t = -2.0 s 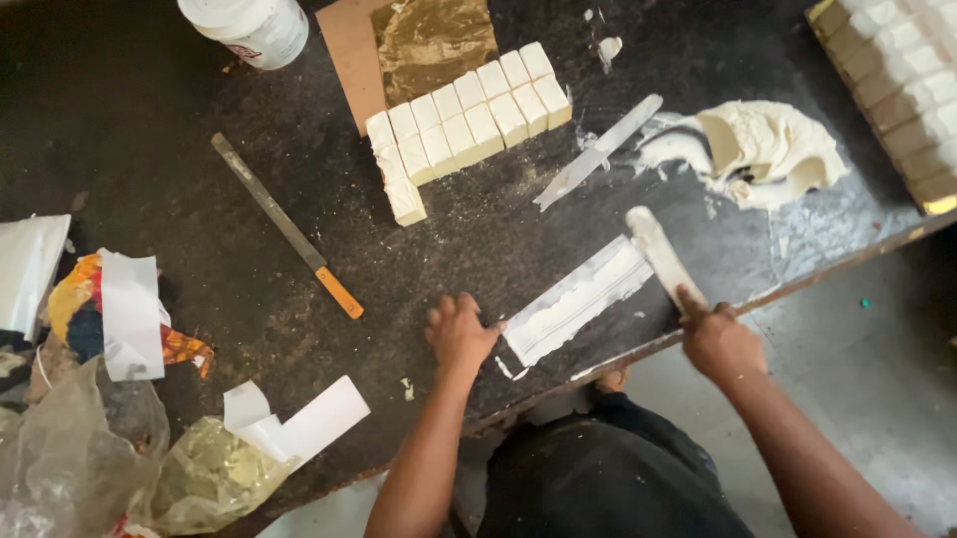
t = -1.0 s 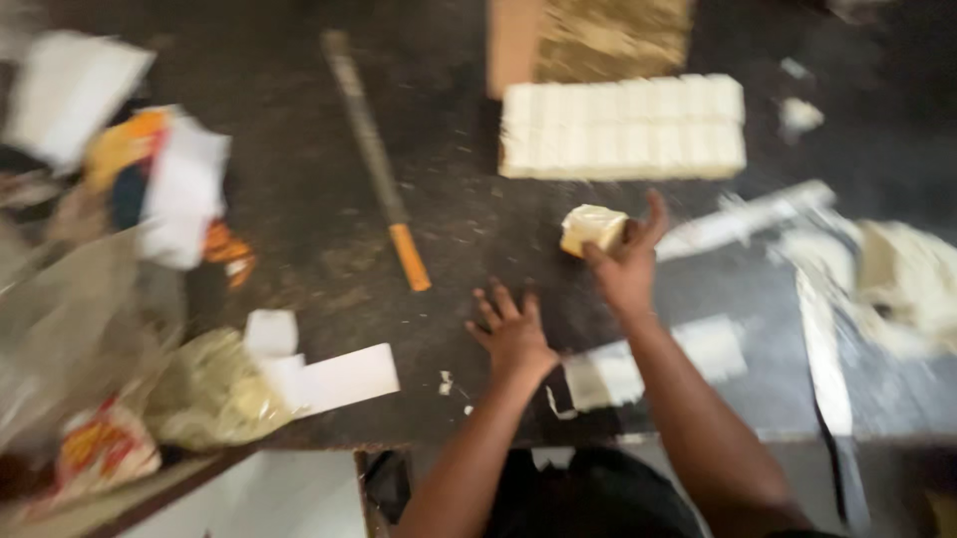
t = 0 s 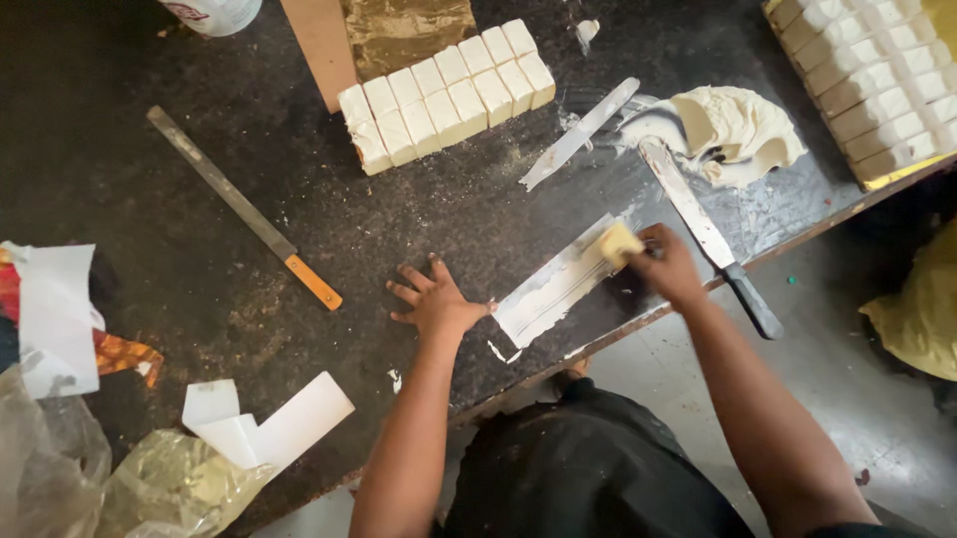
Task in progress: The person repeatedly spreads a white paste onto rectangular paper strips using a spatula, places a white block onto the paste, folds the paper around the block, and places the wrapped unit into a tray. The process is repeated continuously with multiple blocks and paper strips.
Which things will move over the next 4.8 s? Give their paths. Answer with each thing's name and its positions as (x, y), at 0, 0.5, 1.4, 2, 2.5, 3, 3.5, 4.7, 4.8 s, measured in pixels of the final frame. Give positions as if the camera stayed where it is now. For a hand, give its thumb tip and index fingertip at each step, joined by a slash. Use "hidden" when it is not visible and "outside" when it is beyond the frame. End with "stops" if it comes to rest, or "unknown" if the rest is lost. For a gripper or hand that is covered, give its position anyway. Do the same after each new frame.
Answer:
white paper strip: (559, 282) (550, 289) (534, 303) (538, 300) (521, 311) (553, 317) (845, 239) hidden hidden
white cake block: (619, 245) (598, 264) (549, 300) (551, 292) (520, 318) (551, 324) (887, 224) hidden hidden
left hand: (495, 309)/(429, 255) (497, 310)/(433, 252) (496, 306)/(431, 250) (500, 308)/(435, 252) (459, 320)/(437, 298) (537, 363)/(516, 316) (849, 273)/(784, 197) (809, 89)/(784, 105) (894, 51)/(826, 43)
right hand: (626, 255)/(641, 237) (595, 282)/(623, 252) (539, 325)/(577, 281) (556, 306)/(583, 280) (531, 323)/(548, 302) (566, 319)/(552, 306) (870, 270)/(862, 204) (854, 88)/(818, 50) (785, 124)/(733, 99)

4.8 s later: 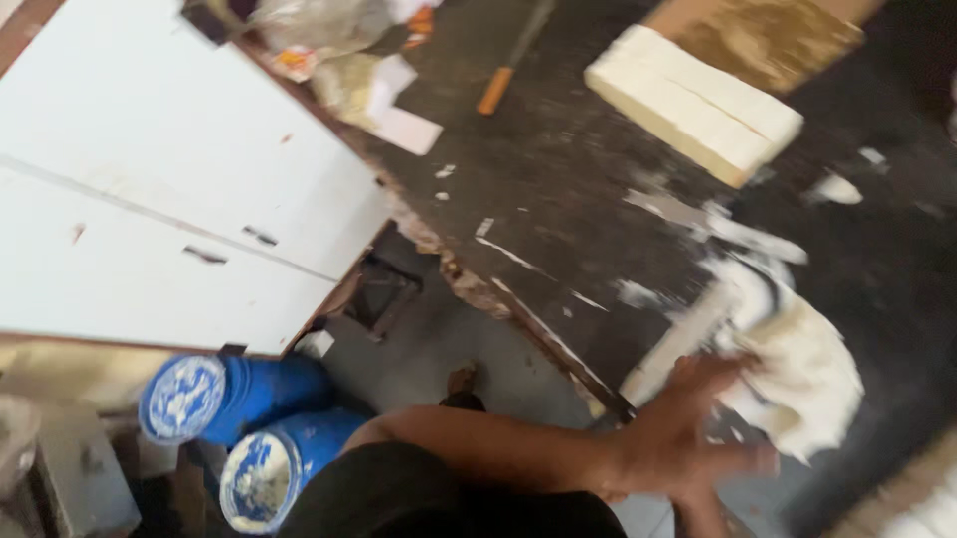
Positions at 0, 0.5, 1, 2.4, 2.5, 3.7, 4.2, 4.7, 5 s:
black-handled spatula: (650, 374) hidden hidden (564, 375) (617, 429) (539, 481) (638, 521) (593, 423) (585, 378)
white paper strip: (389, 84) (389, 84) (402, 149) (396, 171) (379, 162) (558, 260) (586, 259) (574, 269) (571, 271)
left hand: (746, 444)/(750, 389) (395, 200)/(396, 175) (380, 153)/(396, 152) (386, 154)/(392, 141) (375, 146)/(380, 131) (567, 260)/(603, 261) (577, 273)/(593, 257) (559, 280)/(581, 273) (551, 281)/(565, 276)
right hand: (680, 417)/(700, 367) (437, 185)/(445, 162) (393, 153)/(400, 149) (535, 395)/(560, 385) (595, 421)/(584, 419) (515, 497)/(540, 485) (617, 514)/(658, 521) (586, 425)/(616, 421) (564, 401)/(597, 381)

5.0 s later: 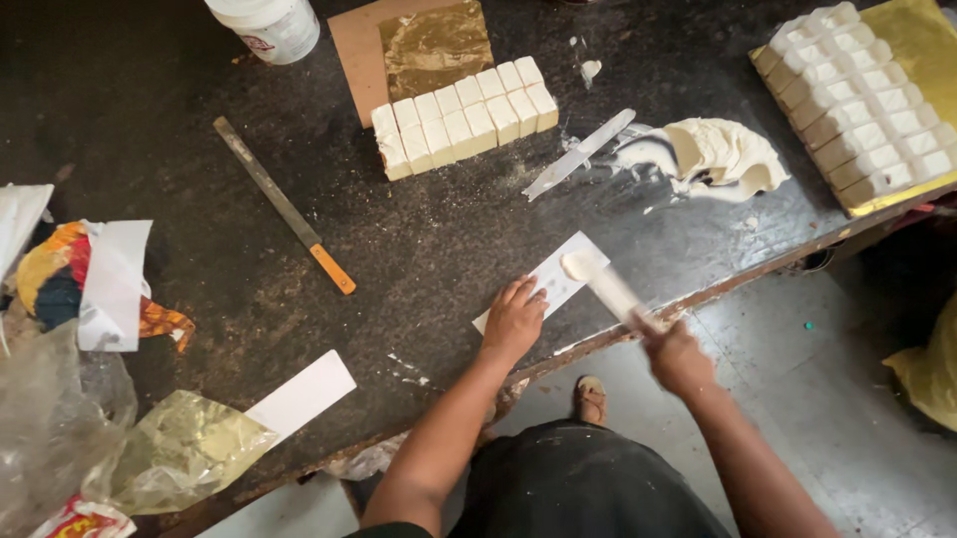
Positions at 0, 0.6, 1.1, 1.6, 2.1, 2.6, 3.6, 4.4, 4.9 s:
black-handled spatula: (636, 318) (632, 311) (522, 384) (538, 357) (651, 244) (666, 263) stops
white paper strip: (541, 287) (514, 303) (521, 296) (518, 296) (524, 306) (526, 315) (515, 304) (518, 305) (514, 313)
white cake block: (543, 106) (543, 106) (543, 106) (543, 106) (543, 106) (531, 108) (555, 255) (549, 272) (542, 288)
left hand: (544, 308)/(544, 295) (496, 338)/(499, 325) (467, 360)/(468, 349) (470, 357)/(463, 354) (456, 336)/(443, 338) (458, 345)/(444, 344) (458, 332)/(447, 331) stops
right hand: (646, 345)/(635, 311) (622, 320)/(624, 289) (533, 416)/(526, 378) (539, 383)/(539, 353) (642, 262)/(645, 238) (539, 144)/(553, 80) (573, 272)/(595, 230) (559, 292)/(582, 258) (548, 305)/(573, 279)

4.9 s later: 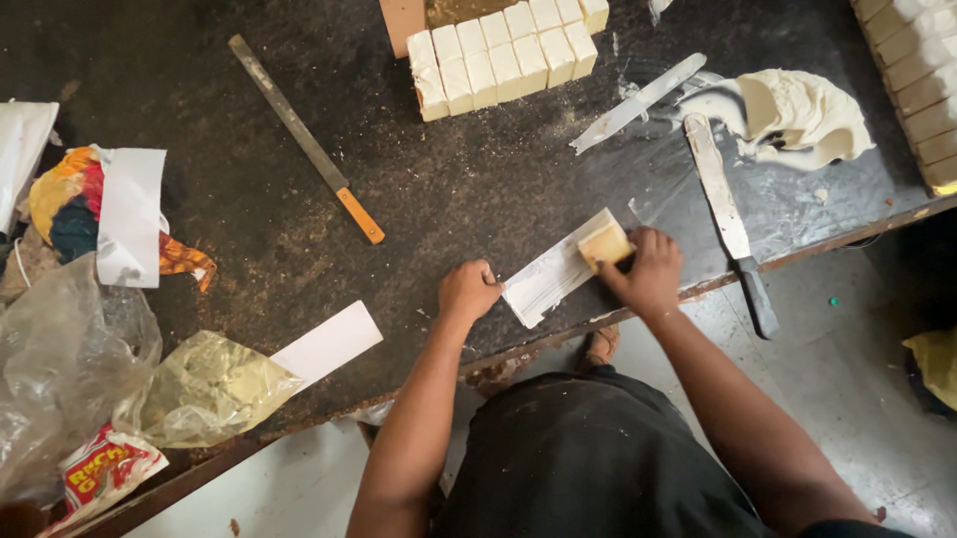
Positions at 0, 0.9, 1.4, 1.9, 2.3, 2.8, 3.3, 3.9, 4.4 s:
white paper strip: (562, 269) (548, 277) (539, 285) (512, 302) (594, 308) (932, 238) outside outside hidden
white cake block: (606, 247) (558, 271) (536, 290) (502, 306) (594, 309) outside outside outside hidden
left hand: (502, 287)/(489, 285) (503, 283)/(494, 281) (501, 284)/(496, 279) (477, 314)/(468, 311) (593, 335)/(556, 262) (907, 261)/(847, 192) outside/(919, 190) (921, 210)/(889, 186) outside
right hand: (601, 263)/(631, 237) (556, 293)/(597, 241) (540, 313)/(561, 274) (517, 334)/(529, 299) (627, 313)/(599, 299) outside outside outside outside

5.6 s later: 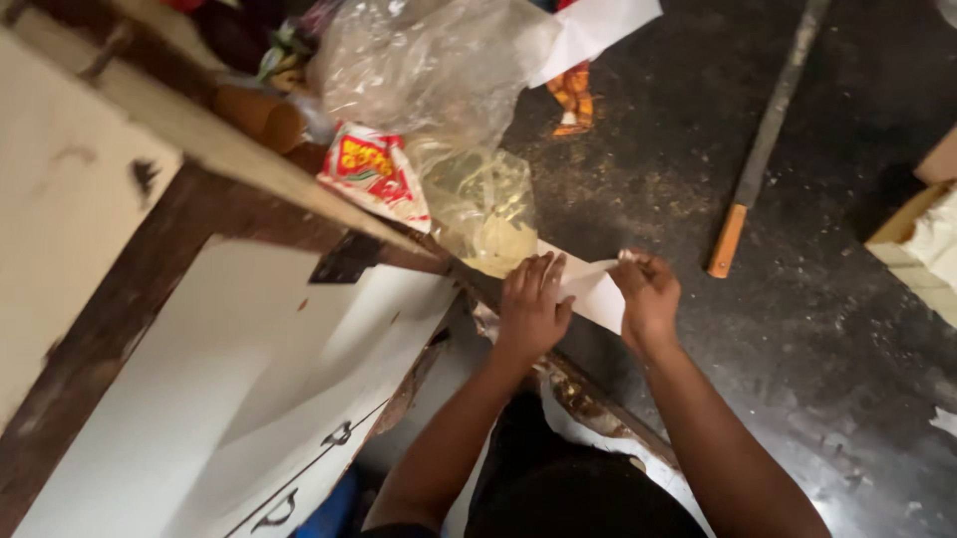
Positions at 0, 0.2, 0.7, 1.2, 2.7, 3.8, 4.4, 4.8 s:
white paper strip: (586, 279) (583, 269) (623, 302) (783, 442) (840, 465) outside outside outside
left hand: (567, 295)/(559, 257) (565, 287)/(563, 256) (578, 305)/(587, 285) (760, 462)/(778, 428) (812, 488)/(832, 455) outside outside outside
right hand: (614, 264)/(625, 250) (614, 271)/(631, 241) (714, 341)/(728, 320) outside outside outside outside outside

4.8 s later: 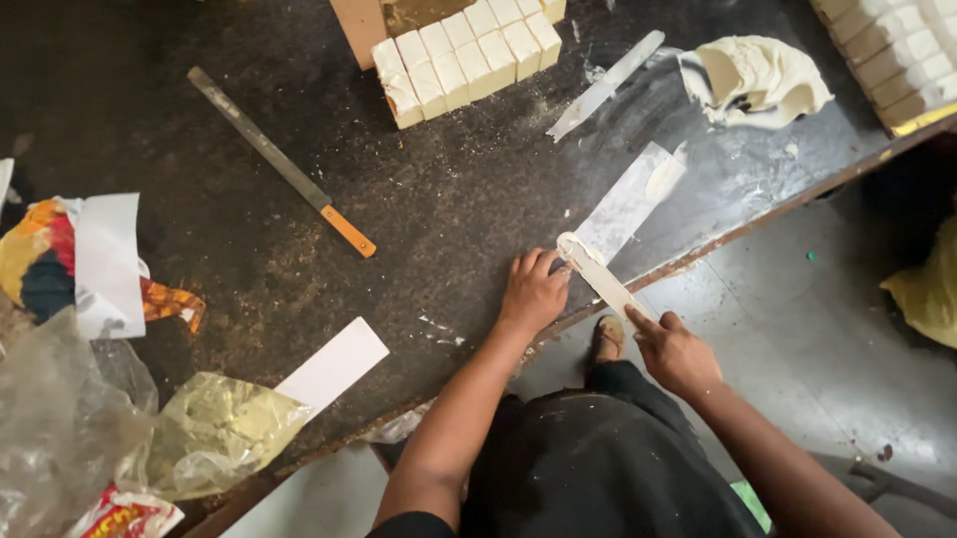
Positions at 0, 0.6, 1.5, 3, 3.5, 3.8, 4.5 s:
black-handled spatula: (628, 306) (702, 212) (753, 179) stops
white paper strip: (621, 211) (627, 213) (618, 239) (623, 227) stops
white cake block: (544, 40) (544, 40) (540, 60) (657, 192) (666, 178) stops
left hand: (565, 281)/(569, 267) (579, 277)/(573, 270) (562, 274)/(531, 227) (568, 263)/(539, 216) stops
right hand: (640, 340)/(631, 306) (700, 243)/(690, 212) (553, 81)/(574, 9) (652, 214)/(680, 169) (666, 198)/(686, 156) (667, 194)/(685, 150) (663, 200)/(683, 166)

